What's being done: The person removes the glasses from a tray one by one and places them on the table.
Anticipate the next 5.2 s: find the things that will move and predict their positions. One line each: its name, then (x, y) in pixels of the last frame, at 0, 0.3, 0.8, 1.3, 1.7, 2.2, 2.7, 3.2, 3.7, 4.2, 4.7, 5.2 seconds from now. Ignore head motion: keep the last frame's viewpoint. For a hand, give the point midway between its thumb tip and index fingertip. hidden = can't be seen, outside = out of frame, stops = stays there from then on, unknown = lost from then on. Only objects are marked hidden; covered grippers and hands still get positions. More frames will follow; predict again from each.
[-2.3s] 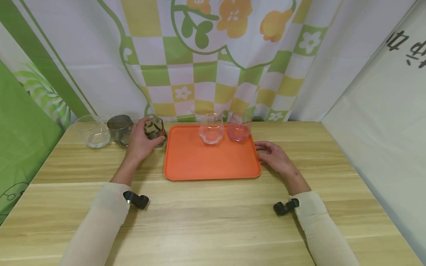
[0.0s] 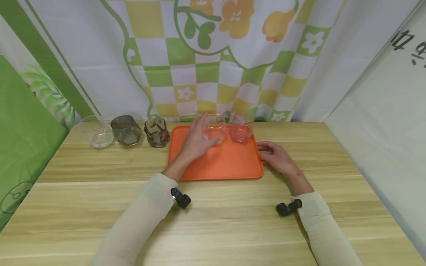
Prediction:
clear glass with gold rim: (214, 129) (215, 129) (215, 129) (215, 129) (215, 129) (215, 129) (214, 128) (213, 129) (208, 131) (195, 138) (176, 143) (150, 149)
left hand: (217, 125) (220, 124) (219, 124) (219, 124) (218, 124) (218, 124) (218, 124) (217, 125) (213, 128) (200, 133) (181, 139) (155, 146)

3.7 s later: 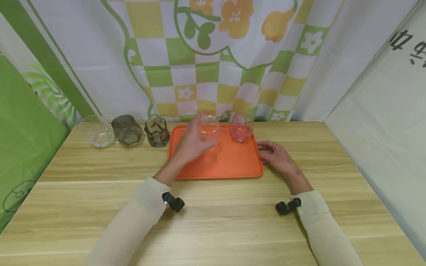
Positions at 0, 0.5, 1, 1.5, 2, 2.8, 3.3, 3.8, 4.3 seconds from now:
clear glass with gold rim: (208, 130) (195, 137) (176, 142) (151, 148) (132, 148) (108, 148) (103, 148) stops
left hand: (213, 127) (200, 133) (182, 139) (155, 145) (137, 144) (111, 141) (106, 141) stops

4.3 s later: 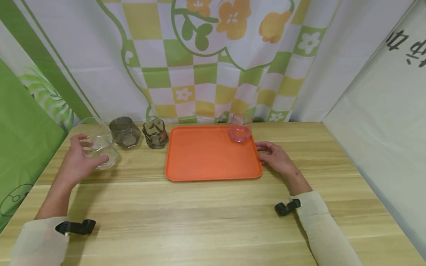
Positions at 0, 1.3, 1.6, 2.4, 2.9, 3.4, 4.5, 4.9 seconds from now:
left hand: (103, 145) (101, 146) (97, 141) (149, 139) (193, 140) (218, 138) (236, 126) (238, 127)

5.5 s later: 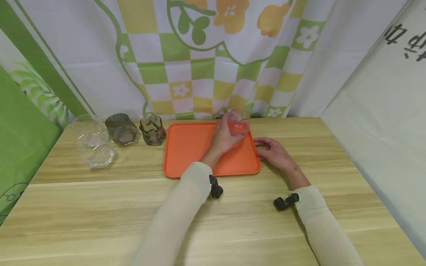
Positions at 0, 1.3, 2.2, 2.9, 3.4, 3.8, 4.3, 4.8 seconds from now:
pink tinted glass: (238, 124) (237, 125) (237, 126) (236, 127) (229, 127) (219, 132) (199, 138) (174, 142)
left hand: (238, 124) (238, 128) (240, 126) (237, 126) (232, 128) (223, 133) (203, 138) (179, 144)

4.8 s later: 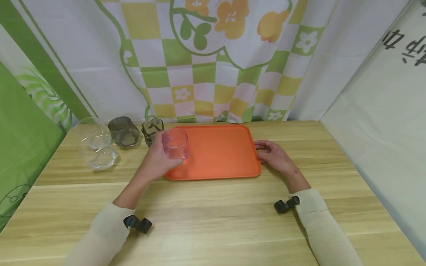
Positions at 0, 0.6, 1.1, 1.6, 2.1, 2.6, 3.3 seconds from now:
pink tinted glass: (176, 145) (147, 148) (137, 147) (133, 148) stops
left hand: (181, 147) (152, 150) (141, 150) (138, 150) stops

